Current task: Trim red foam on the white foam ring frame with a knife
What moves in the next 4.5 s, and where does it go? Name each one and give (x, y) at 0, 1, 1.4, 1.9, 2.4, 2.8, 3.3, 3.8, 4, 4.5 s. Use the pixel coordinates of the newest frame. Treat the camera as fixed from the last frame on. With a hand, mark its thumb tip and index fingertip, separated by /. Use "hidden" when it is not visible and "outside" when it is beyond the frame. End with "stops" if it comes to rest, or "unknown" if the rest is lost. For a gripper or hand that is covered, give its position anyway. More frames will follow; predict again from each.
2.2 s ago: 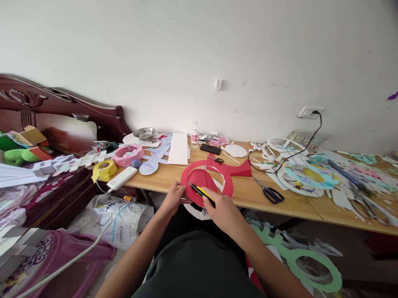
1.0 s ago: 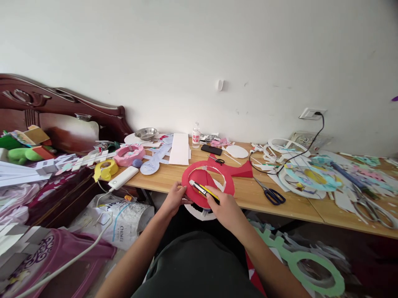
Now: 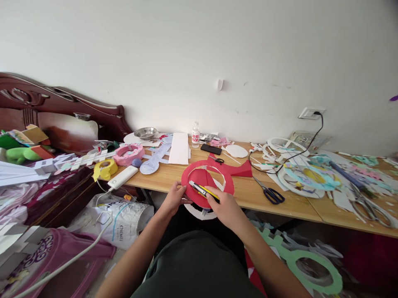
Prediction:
yellow utility knife: (205, 192) (204, 193) (206, 201) (206, 203) (207, 204) (205, 203) (210, 206) (220, 208) (244, 186) (238, 185)
left hand: (189, 185)/(185, 186) (186, 184)/(184, 184) (185, 183)/(185, 183) (187, 182)/(185, 184) (189, 182)/(186, 183) (188, 182)/(186, 182) (187, 180)/(186, 179) (186, 179)/(185, 177) (182, 179)/(180, 178) (182, 184)/(178, 178)
right hand: (208, 195)/(205, 187) (208, 197)/(204, 188) (209, 203)/(204, 194) (210, 206)/(204, 195) (211, 207)/(204, 196) (210, 209)/(203, 198) (214, 208)/(206, 202) (224, 211)/(213, 201) (243, 192)/(238, 180) (231, 186)/(230, 176)

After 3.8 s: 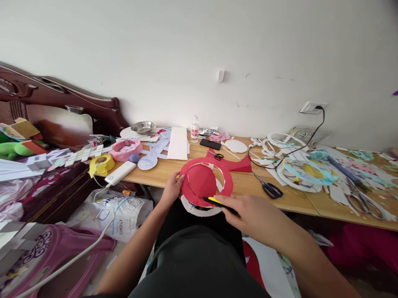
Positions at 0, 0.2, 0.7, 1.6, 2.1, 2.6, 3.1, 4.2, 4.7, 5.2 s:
white foam ring frame with red foam face: (205, 185) (201, 183) (201, 186) (199, 184) (207, 188) (217, 201) (216, 200) (216, 202) (211, 199) (209, 192)
yellow utility knife: (221, 204) (244, 181) (239, 181) (246, 184) stops
round red foam offcut: (201, 180) (197, 178) (196, 181) (195, 189) (201, 192) (203, 209) (207, 213) (213, 221) (212, 220) (210, 232)
left hand: (186, 175)/(185, 173) (181, 176)/(179, 174) (182, 180)/(177, 174) (187, 185)/(181, 174) (188, 192)/(181, 179) (196, 207)/(194, 190) (192, 198)/(196, 188) (194, 198)/(190, 183) (189, 193)/(195, 188) (188, 189)/(192, 178)
right hand: (226, 209)/(213, 199) (244, 189)/(239, 176) (232, 182)/(230, 172) (198, 211)/(198, 180) (203, 212)/(207, 193) (197, 196)/(202, 185) (202, 190)/(202, 190) (202, 192)/(202, 196) (204, 192)/(203, 193) (202, 217)/(199, 216)

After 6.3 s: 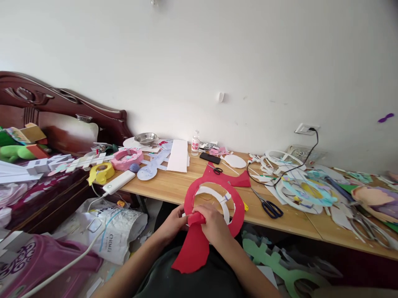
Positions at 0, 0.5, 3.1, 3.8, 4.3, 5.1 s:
white foam ring frame with red foam face: (214, 208) (210, 192) (209, 206) (189, 194) (194, 191) (214, 214)
round red foam offcut: (193, 244) (197, 241) hidden (272, 276) (264, 272) hidden
left hand: (196, 217)/(197, 210) (196, 212)/(196, 201) (188, 221)/(188, 215) (178, 196)/(174, 194) (177, 199)/(176, 198) (189, 210)/(188, 213)
right hand: (205, 219)/(191, 214) (209, 220)/(196, 207) unknown

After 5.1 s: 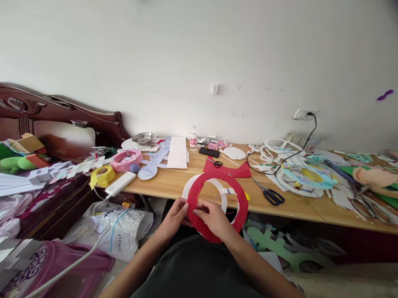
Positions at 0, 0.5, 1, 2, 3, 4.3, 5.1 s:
white foam ring frame with red foam face: (216, 206) (219, 214) (217, 214) (179, 187) (194, 176) (197, 168) (197, 168)
red foam sheet with curved cutout: (227, 170) (227, 170) (227, 170) (227, 170) (250, 130) (189, 195) (188, 186)
thin red foam strip: hidden hidden (201, 211) (266, 198) (271, 203) stops
left hand: (190, 204)/(190, 207) (196, 208)/(195, 209) (193, 201)/(195, 204) (180, 210)/(186, 205) (190, 200)/(196, 194) (172, 167)/(172, 171) (186, 148)/(187, 147)
right hand: (194, 210)/(192, 212) (202, 205)/(204, 197) (199, 195)/(203, 203) (257, 201)/(262, 193) (272, 120)/(268, 120) (223, 187)/(221, 190) (203, 180)/(209, 189)

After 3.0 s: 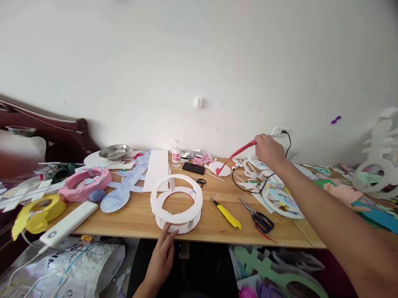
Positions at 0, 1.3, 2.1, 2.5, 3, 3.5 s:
red foam sheet with curved cutout: (238, 152) (169, 240) (169, 221) (163, 223) (158, 226) (160, 225)
left hand: (171, 243)/(179, 232) (146, 204)/(146, 208) (167, 169)/(168, 168) (169, 191)/(171, 182) (163, 189)/(165, 181) (164, 188)/(167, 179)
right hand: (261, 144)/(256, 143) (214, 235)/(212, 233) (188, 220)/(195, 223) (180, 227)/(175, 241) (177, 228)/(171, 248) (180, 228)/(175, 247)

